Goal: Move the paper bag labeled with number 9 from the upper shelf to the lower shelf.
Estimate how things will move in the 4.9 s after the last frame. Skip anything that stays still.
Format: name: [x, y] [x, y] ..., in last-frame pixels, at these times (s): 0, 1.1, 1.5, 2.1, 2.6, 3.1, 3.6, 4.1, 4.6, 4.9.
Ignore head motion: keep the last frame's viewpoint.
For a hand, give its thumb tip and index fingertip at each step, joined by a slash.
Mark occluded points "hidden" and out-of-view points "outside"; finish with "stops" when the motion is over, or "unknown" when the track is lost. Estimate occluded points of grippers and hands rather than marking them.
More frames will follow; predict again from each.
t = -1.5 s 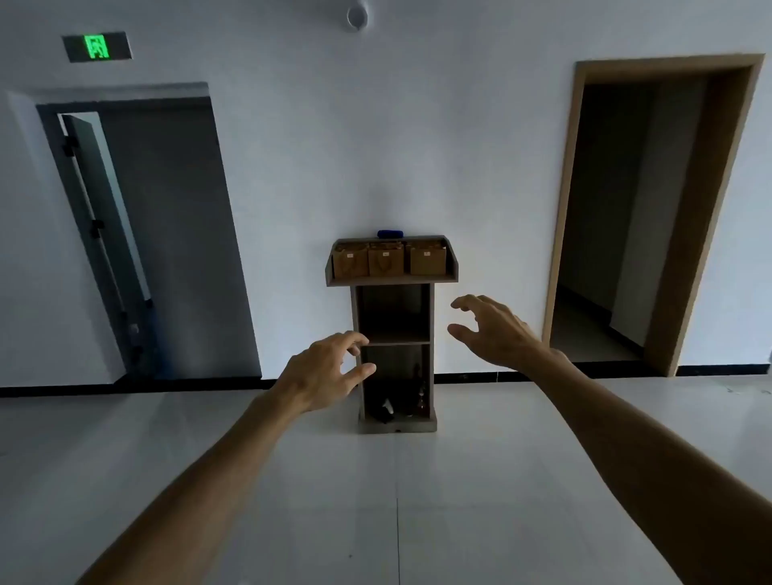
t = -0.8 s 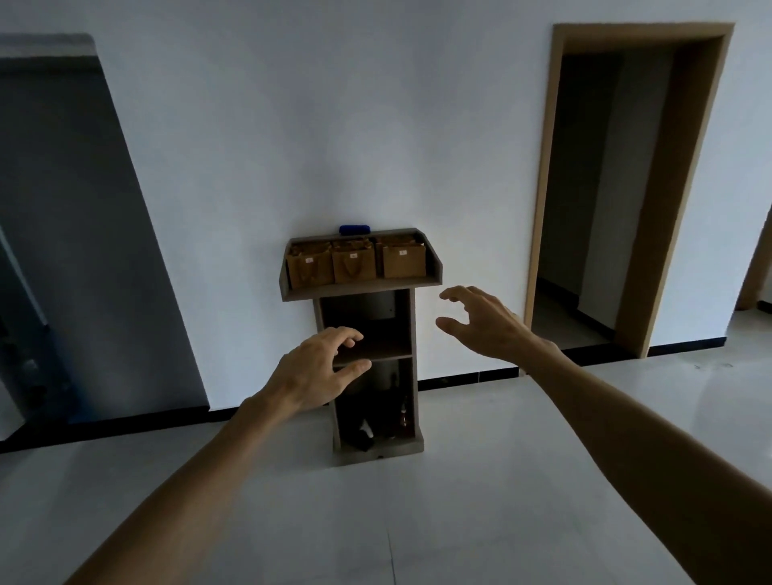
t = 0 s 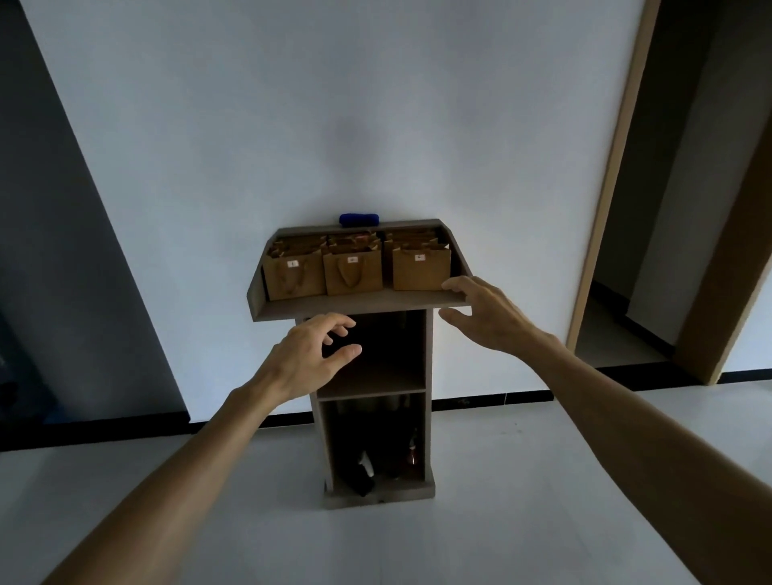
brown paper bag labeled 9: [421, 269] [421, 269] [420, 264] [421, 260] [418, 260] [418, 262] [419, 259] [412, 253] [412, 235] [409, 234]
left hand: [357, 347]/[353, 323] [386, 254]/[388, 245] [396, 250]/[398, 242] [400, 238]/[403, 239] [402, 241]/[405, 240] [401, 243]/[403, 241] [404, 243]/[405, 243] [393, 250]/[396, 249] [387, 221]/[392, 219] [382, 223]/[376, 210]
right hand: [444, 310]/[445, 286] [431, 245]/[432, 239] [420, 254]/[424, 257] [423, 248]/[427, 251] [418, 244]/[426, 254] [415, 237]/[417, 241] [431, 233]/[430, 236] [427, 255]/[437, 228] [427, 248]/[435, 231] [421, 246]/[436, 232]

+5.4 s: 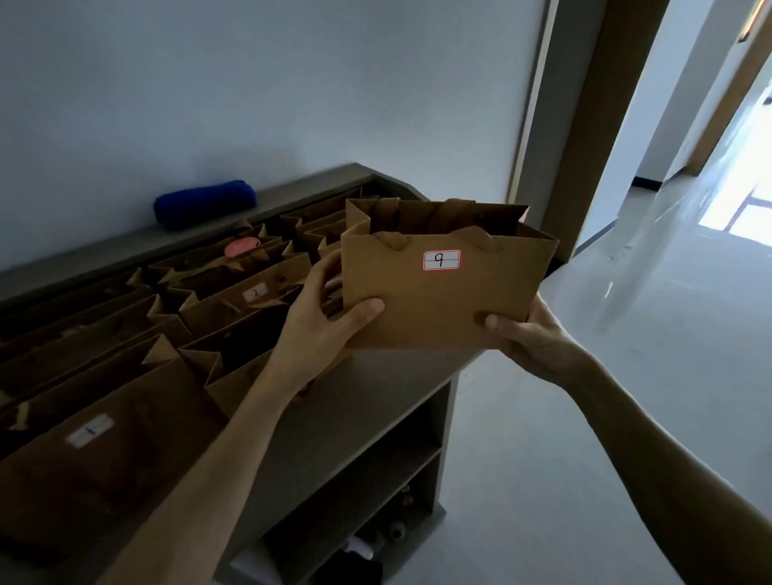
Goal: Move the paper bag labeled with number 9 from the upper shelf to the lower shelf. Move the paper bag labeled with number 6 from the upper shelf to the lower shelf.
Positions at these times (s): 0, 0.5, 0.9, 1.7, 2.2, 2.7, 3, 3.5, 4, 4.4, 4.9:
brown paper bag labeled 9: [444, 281] [490, 294] [549, 426] [431, 476] [397, 442] [402, 424] [418, 430] stops
left hand: [383, 301]/[345, 246] [437, 319]/[392, 254] [509, 460]/[470, 393] [400, 494]/[393, 466] [367, 450]/[350, 439] [378, 429]/[375, 417] [388, 448]/[387, 439] [442, 462]/[440, 456] [327, 391]/[332, 379] [224, 306]/[233, 294] [291, 236]/[297, 232]
right hand: [476, 319]/[478, 266] [531, 340]/[539, 271] [577, 461]/[561, 399] [457, 510]/[472, 466] [435, 489]/[442, 456] [445, 469]/[428, 430] [443, 469]/[437, 448] [509, 385]/[510, 370] [430, 337]/[424, 326] [357, 278]/[349, 273] [384, 213]/[377, 212]

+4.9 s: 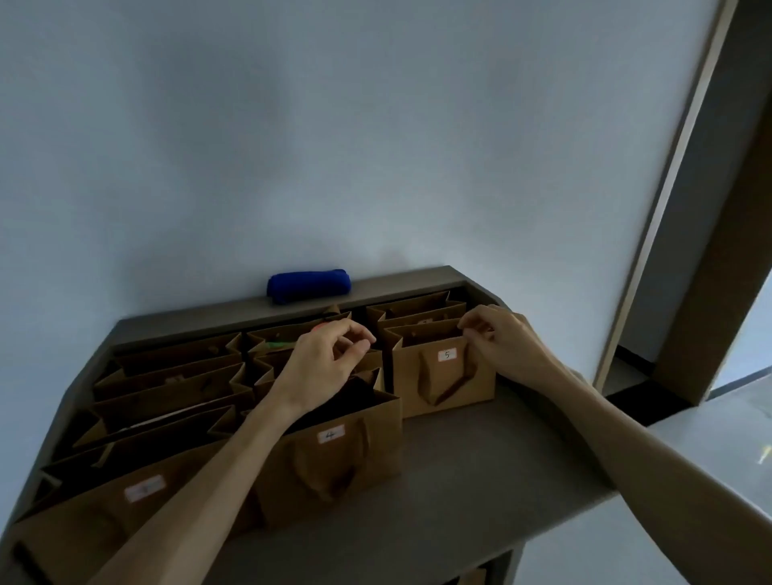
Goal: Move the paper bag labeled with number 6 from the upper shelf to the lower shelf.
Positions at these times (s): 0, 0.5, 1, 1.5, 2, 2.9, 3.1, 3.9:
left hand: [367, 341]/[374, 338] [404, 323]/[406, 314] [399, 317]/[398, 318] [409, 332]/[411, 332] [401, 323]/[401, 316] [377, 309]/[384, 307] [341, 336]/[349, 330] [310, 380]/[316, 383]
right hand: [465, 330]/[457, 328] [454, 338]/[447, 338] [475, 363]/[465, 363] [449, 321]/[444, 325] [441, 314]/[434, 321] [432, 306]/[432, 316] [412, 329]/[401, 327] [363, 405]/[356, 415]

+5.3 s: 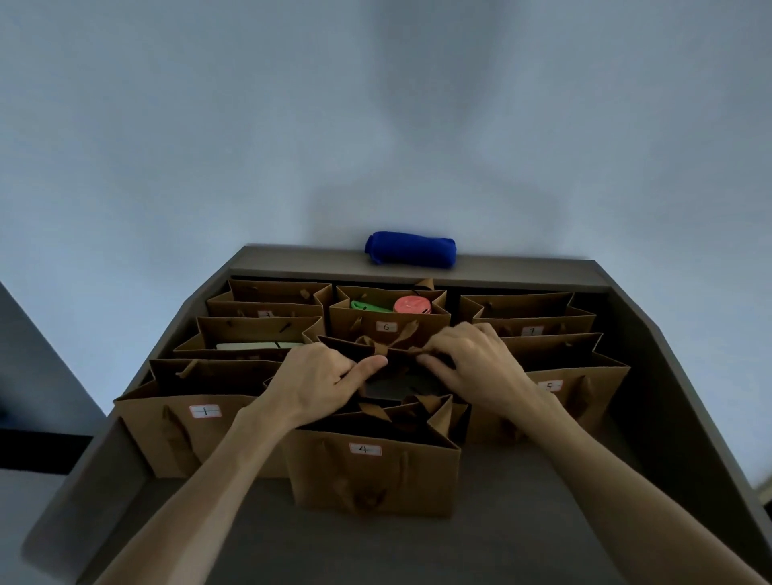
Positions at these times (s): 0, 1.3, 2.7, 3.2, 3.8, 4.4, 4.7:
brown paper bag labeled 6: [388, 316] [390, 318] [383, 319] [401, 253] [384, 248] [310, 303] [303, 392]
left hand: [379, 358]/[348, 395] [357, 331]/[362, 328] [355, 331]/[362, 337] [348, 300]/[349, 296] [327, 245]/[333, 237] [245, 281]/[297, 274] [225, 361]/[288, 341]
right hand: [421, 357]/[420, 354] [425, 331]/[420, 324] [401, 340]/[399, 300] [424, 260]/[443, 220] [450, 252]/[450, 213] [362, 357]/[383, 282] [423, 444]/[401, 388]

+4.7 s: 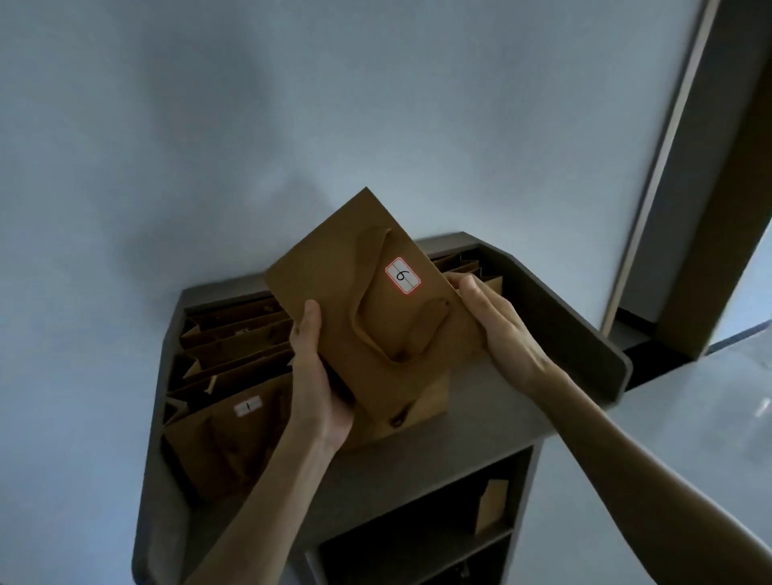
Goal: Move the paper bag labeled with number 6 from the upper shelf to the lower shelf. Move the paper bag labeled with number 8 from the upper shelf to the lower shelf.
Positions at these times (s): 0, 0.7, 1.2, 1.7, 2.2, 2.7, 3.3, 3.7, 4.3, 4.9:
brown paper bag labeled 6: [375, 304] [567, 459] outside [447, 562] [432, 523] [440, 519] [449, 508] [452, 521] stops
left hand: [319, 304]/[330, 300] [519, 450]/[494, 418] [511, 576]/[508, 564] [416, 553]/[427, 564] [384, 519]/[390, 519] [404, 504]/[405, 506] [414, 499]/[411, 495] [440, 530]/[447, 530] [379, 467]/[387, 455] [229, 375]/[239, 367]
right hand: [462, 279]/[430, 279] [662, 475]/[629, 434] outside/[603, 573] [479, 567]/[476, 553] [427, 512]/[439, 487] [477, 552]/[467, 535] [467, 554]/[467, 531] [507, 546]/[505, 538] [483, 442]/[479, 434] [300, 370]/[294, 364]

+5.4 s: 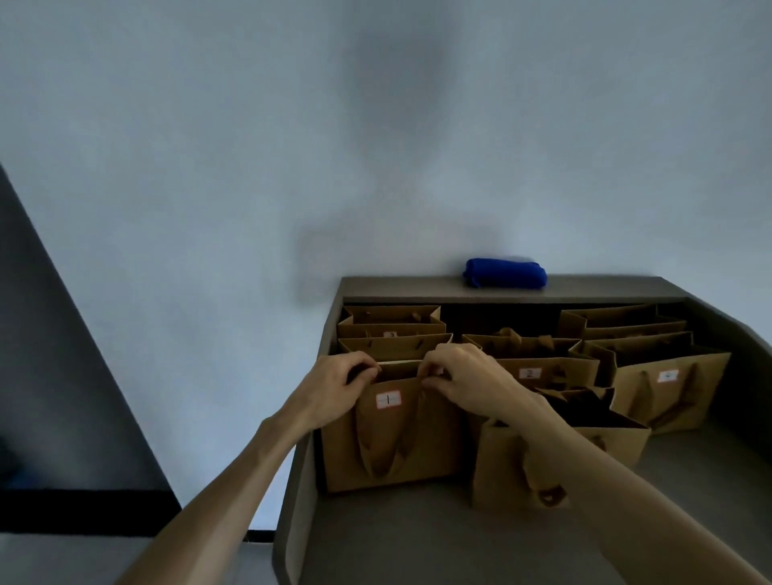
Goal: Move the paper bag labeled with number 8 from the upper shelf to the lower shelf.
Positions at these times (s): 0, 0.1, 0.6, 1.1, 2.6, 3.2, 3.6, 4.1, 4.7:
brown paper bag labeled 8: [392, 351] [392, 351] [392, 351] [401, 366] [408, 374] [400, 370] [400, 368] [407, 303] [443, 290]
left hand: [374, 369]/[381, 365] [371, 356]/[379, 352] [370, 358]/[377, 342] [362, 367]/[371, 351] [371, 357]/[377, 348] [370, 351]/[373, 334] [369, 343]/[366, 326] [355, 297]/[327, 288] [390, 287]/[372, 281]
right hand: [423, 380]/[416, 377] [421, 390]/[414, 387] [436, 387]/[425, 385] [438, 378]/[430, 371] [415, 340]/[411, 341] [411, 366]/[411, 363] [396, 360]/[397, 358] [409, 263]/[410, 270] [452, 232]/[443, 221]

